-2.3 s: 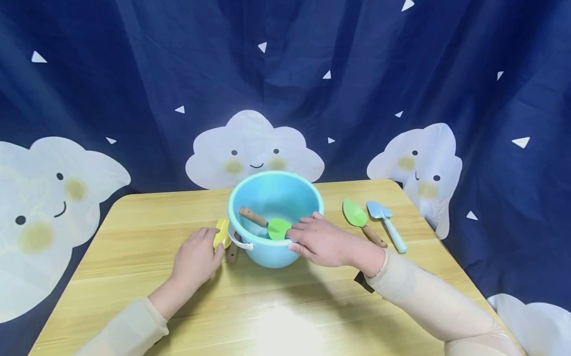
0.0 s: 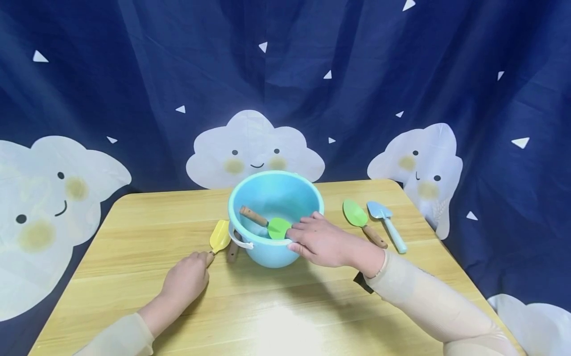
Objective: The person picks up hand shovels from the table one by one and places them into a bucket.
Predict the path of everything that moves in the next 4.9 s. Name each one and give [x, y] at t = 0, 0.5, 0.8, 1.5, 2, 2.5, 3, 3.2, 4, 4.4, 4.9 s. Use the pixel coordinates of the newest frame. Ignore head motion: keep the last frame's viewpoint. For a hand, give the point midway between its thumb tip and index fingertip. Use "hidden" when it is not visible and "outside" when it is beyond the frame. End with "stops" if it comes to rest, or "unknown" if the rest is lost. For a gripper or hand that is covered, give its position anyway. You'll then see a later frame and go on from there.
yellow shovel with wooden handle: [212, 253] [206, 252] [202, 251] [195, 245] [192, 242] [192, 241] [189, 236] [187, 226] [177, 183] [181, 167] [201, 166]
left hand: [202, 264] [195, 263] [190, 264] [187, 254] [186, 245] [188, 237] [187, 228] [183, 221] [162, 173] [162, 158] [180, 157]

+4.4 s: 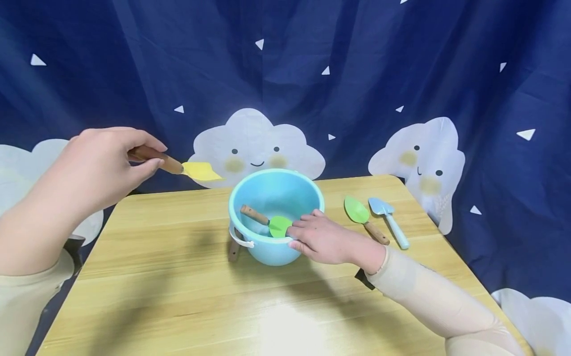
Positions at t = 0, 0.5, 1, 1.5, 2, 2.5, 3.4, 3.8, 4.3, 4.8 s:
yellow shovel with wooden handle: [178, 167] [198, 166] [218, 177] [237, 195] [253, 206] [262, 216] [269, 221] [272, 223] [275, 225] [274, 227]
left hand: [159, 158] [177, 157] [199, 170] [223, 186] [240, 200] [252, 209] [265, 217] [269, 217] [271, 219] [268, 223]

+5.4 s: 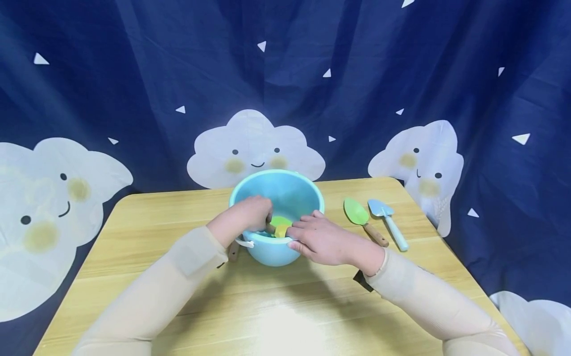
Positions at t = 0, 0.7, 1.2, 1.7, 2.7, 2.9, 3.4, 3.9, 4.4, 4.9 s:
left hand: [266, 231] [266, 230] [265, 232] [266, 228] [244, 191] [232, 193] [218, 207] [226, 226] [232, 245] [240, 240]

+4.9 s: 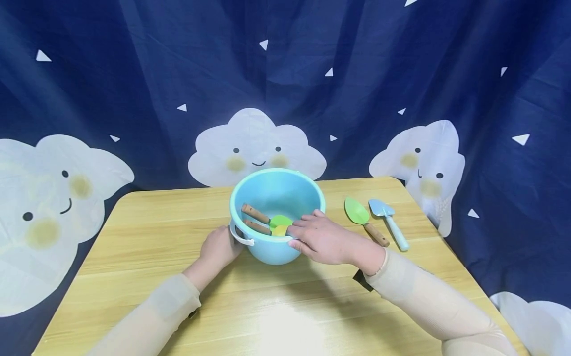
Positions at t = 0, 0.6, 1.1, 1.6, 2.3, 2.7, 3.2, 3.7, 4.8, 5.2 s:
pale green rake with wooden handle: hidden hidden hidden [232, 235] [215, 228] [210, 225] [210, 218] [208, 219] [204, 176] [223, 167]
left hand: [240, 238] [238, 241] [238, 241] [225, 247] [208, 235] [200, 228] [204, 217] [205, 220] [194, 164] [213, 158]

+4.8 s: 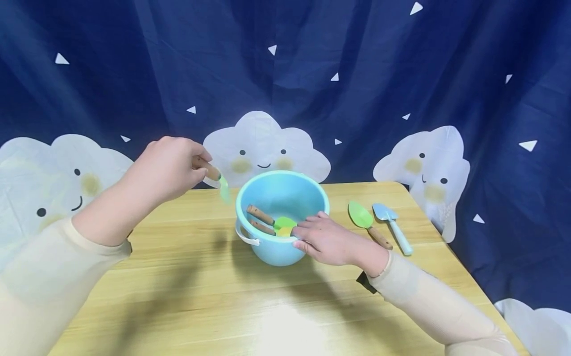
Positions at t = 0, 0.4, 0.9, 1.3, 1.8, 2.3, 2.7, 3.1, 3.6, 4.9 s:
pale green rake with wooden handle: [214, 174] [233, 166] [259, 188] [267, 197] [271, 202] [275, 208] [278, 213] stops
left hand: [204, 164] [222, 159] [250, 180] [260, 191] [267, 197] [270, 205] [275, 210] [280, 218] [280, 217] [273, 215]

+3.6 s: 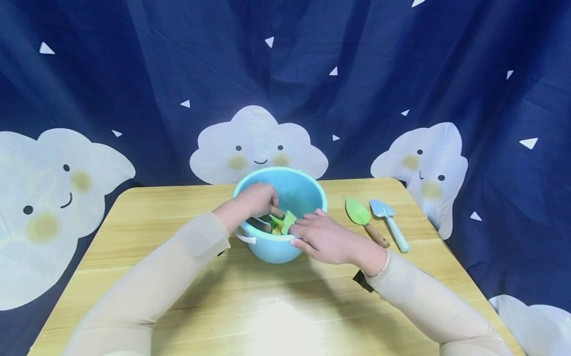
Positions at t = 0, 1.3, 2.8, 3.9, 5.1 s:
left hand: [278, 215] [271, 213] [273, 219] [270, 241] [270, 241]
right hand: [292, 246] [293, 245] [292, 244] [292, 245] [317, 215]

